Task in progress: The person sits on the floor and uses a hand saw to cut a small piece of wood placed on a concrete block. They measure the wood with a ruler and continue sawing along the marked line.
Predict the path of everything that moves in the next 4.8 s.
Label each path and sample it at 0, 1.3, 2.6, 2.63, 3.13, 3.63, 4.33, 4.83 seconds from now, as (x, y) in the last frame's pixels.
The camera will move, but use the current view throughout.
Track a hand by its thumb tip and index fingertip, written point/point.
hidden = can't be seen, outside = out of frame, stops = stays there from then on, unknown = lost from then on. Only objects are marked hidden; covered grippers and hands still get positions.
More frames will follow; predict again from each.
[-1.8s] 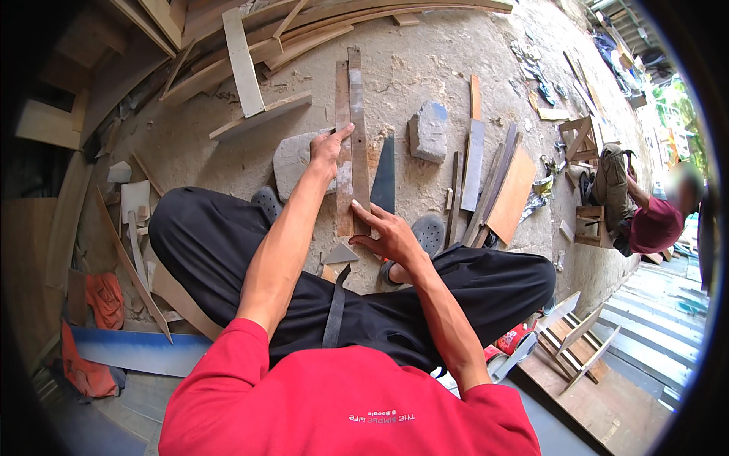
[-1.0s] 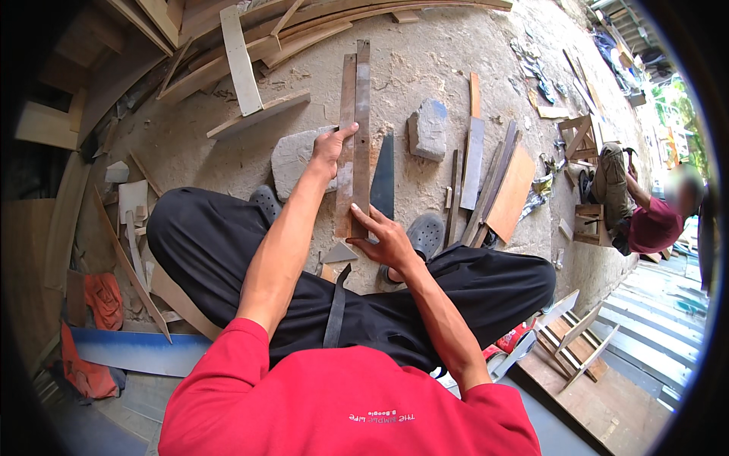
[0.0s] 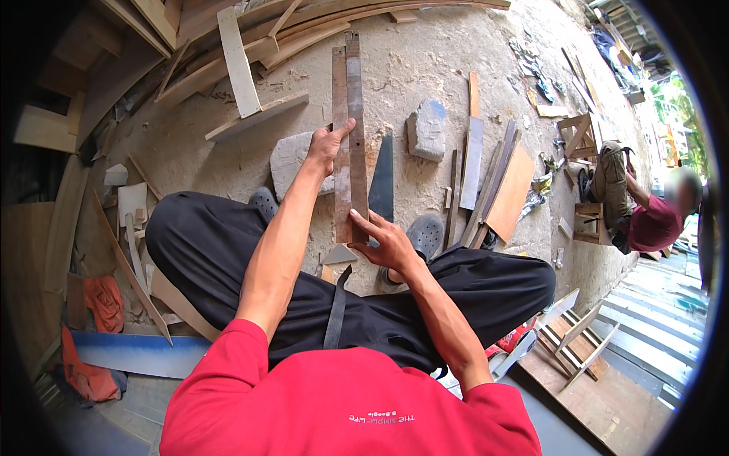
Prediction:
longer dark wooden strip with holes: (358, 137) (358, 140) (367, 180) (366, 181) (386, 166) (358, 165) (352, 168) (351, 167)
shorter brown wooden strip: (341, 145) (343, 149) (353, 171) (351, 172) (374, 156) (348, 154) stops
left hand: (353, 121)/(355, 126) (355, 126)/(356, 132) (376, 172)/(369, 176) (378, 172)/(370, 176) (267, 161)/(270, 169) (279, 169)/(268, 170) (270, 174)/(267, 175) (269, 173)/(266, 175)
right hand: (354, 249)/(353, 211) (354, 236)/(371, 192) (396, 137)/(389, 135) (396, 137)/(390, 136) (412, 148)/(408, 146) (386, 152)/(382, 151) (380, 156)/(373, 163) (424, 160)/(443, 162)

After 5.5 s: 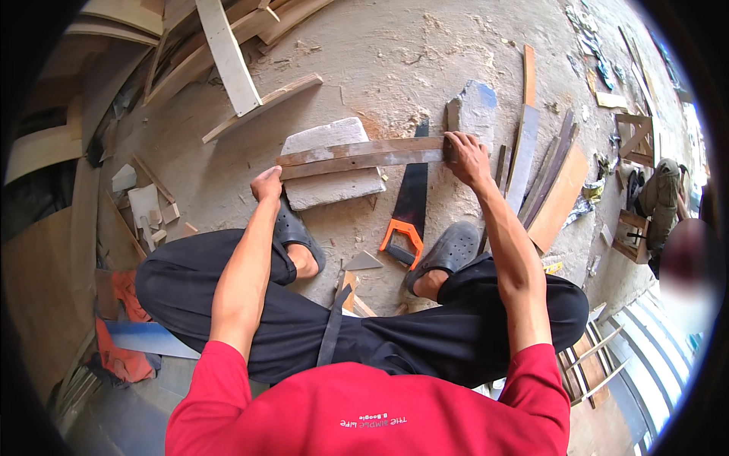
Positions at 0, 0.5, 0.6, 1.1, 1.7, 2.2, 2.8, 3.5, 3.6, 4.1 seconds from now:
left hand: (280, 166)/(279, 167) (274, 159)/(278, 165) (279, 160)/(279, 165) (290, 154)/(277, 145) (427, 163)/(434, 135) (429, 164)/(440, 137) (428, 161)/(440, 143) (428, 161)/(441, 145) (427, 162)/(440, 146) (428, 165)/(447, 152)
right hand: (451, 164)/(450, 134) (453, 164)/(450, 135) (452, 165)/(451, 135) (448, 163)/(447, 135) (442, 165)/(450, 126) (485, 208)/(485, 208) (480, 221)/(483, 227) (479, 213)/(481, 213) (478, 211)/(480, 215) (462, 180)/(463, 179)

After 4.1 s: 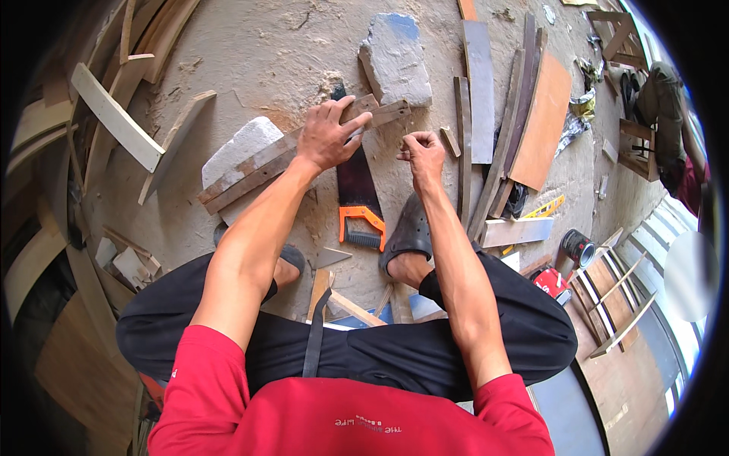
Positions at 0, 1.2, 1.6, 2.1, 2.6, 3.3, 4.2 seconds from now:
right hand: (406, 137)/(409, 134) (419, 136)/(419, 137) (413, 131)/(411, 129) (388, 120)/(388, 119) (385, 117)/(385, 117) stops

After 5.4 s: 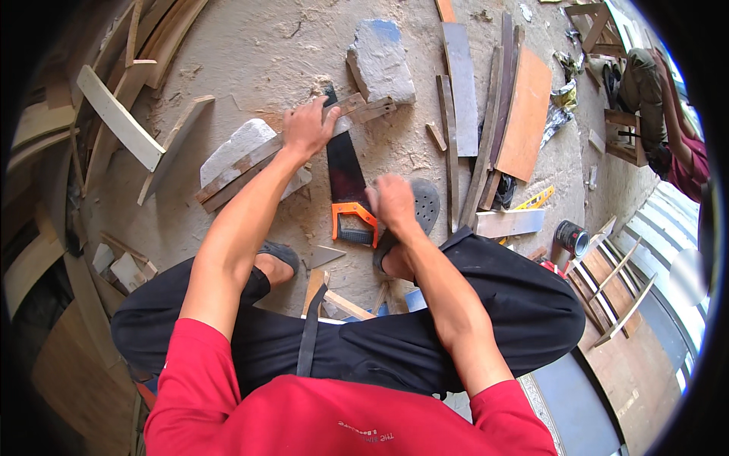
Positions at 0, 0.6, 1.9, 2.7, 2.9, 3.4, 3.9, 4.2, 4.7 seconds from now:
longer dark wooden strip with holes: (298, 148) (298, 148) (298, 148) (298, 148) (298, 148) (279, 150) (255, 163) (248, 171) (256, 158)
shorter brown wooden strip: (279, 141) (202, 189) (178, 230) (178, 235) (177, 240) (177, 240) (177, 240) (177, 240) hidden
hand saw with orange handle: (347, 186) (350, 175) (391, 262) (465, 223) (456, 217) (443, 230) (435, 230) (402, 212) (404, 225)
left hand: (342, 113)/(326, 102) (239, 140)/(235, 132) (218, 192)/(200, 175) (194, 205)/(185, 194) (199, 174)/(191, 162) (255, 176)/(257, 157) (245, 204)/(231, 179) (252, 201)/(232, 174) (301, 178)/(289, 153)
right hand: (370, 193)/(378, 186) (351, 221)/(356, 220) (446, 267)/(448, 253) (507, 217)/(511, 233) (491, 211)/(497, 217) (465, 212)/(477, 197) (443, 214)/(459, 195) (399, 197)/(434, 182) (406, 227)/(423, 199)

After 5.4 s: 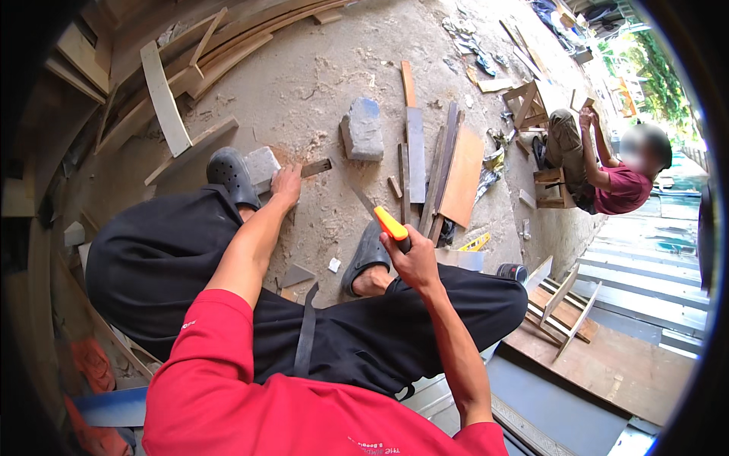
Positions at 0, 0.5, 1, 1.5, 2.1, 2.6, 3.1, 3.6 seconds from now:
hand saw with orange handle: (377, 213) (330, 200) (323, 211) (323, 219) (331, 218) (380, 212) (364, 217) (361, 213)
left hand: (300, 180)/(299, 172) (303, 179)/(300, 176) (301, 178)/(296, 180) (303, 174)/(297, 176) (299, 170)/(299, 175) (334, 169)/(321, 172) (333, 164)/(316, 169) (330, 162)/(320, 168)
right hand: (384, 236)/(395, 238) (331, 236)/(342, 240) (325, 256)/(335, 255) (327, 265)/(332, 264) (337, 255)/(340, 256) (384, 255)/(386, 264) (371, 259)/(375, 266) (366, 253)/(370, 261)

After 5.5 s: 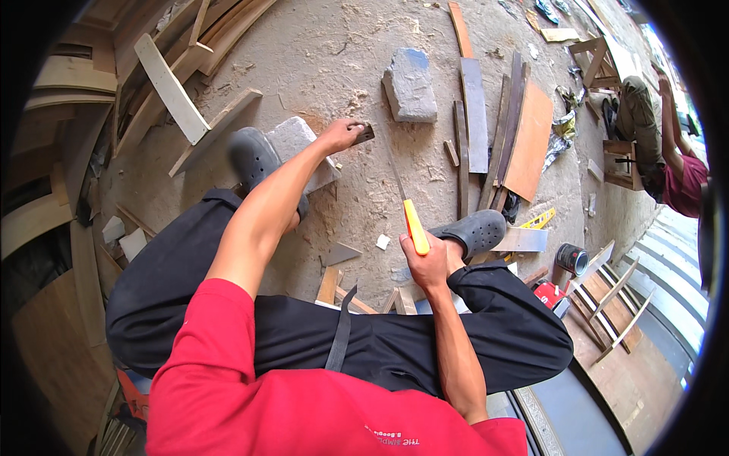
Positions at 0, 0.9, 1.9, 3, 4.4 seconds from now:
hand saw with orange handle: (402, 192) (371, 197) (371, 197) (375, 209) (415, 199)
left hand: (361, 131)/(360, 127) (340, 134)/(335, 143) (343, 136)/(337, 132) (342, 136)/(341, 134) (343, 146)/(342, 136)
right hand: (401, 237)/(408, 244) (374, 247)/(382, 248) (372, 244)/(380, 249) (379, 261)/(387, 265) (422, 240)/(428, 242)

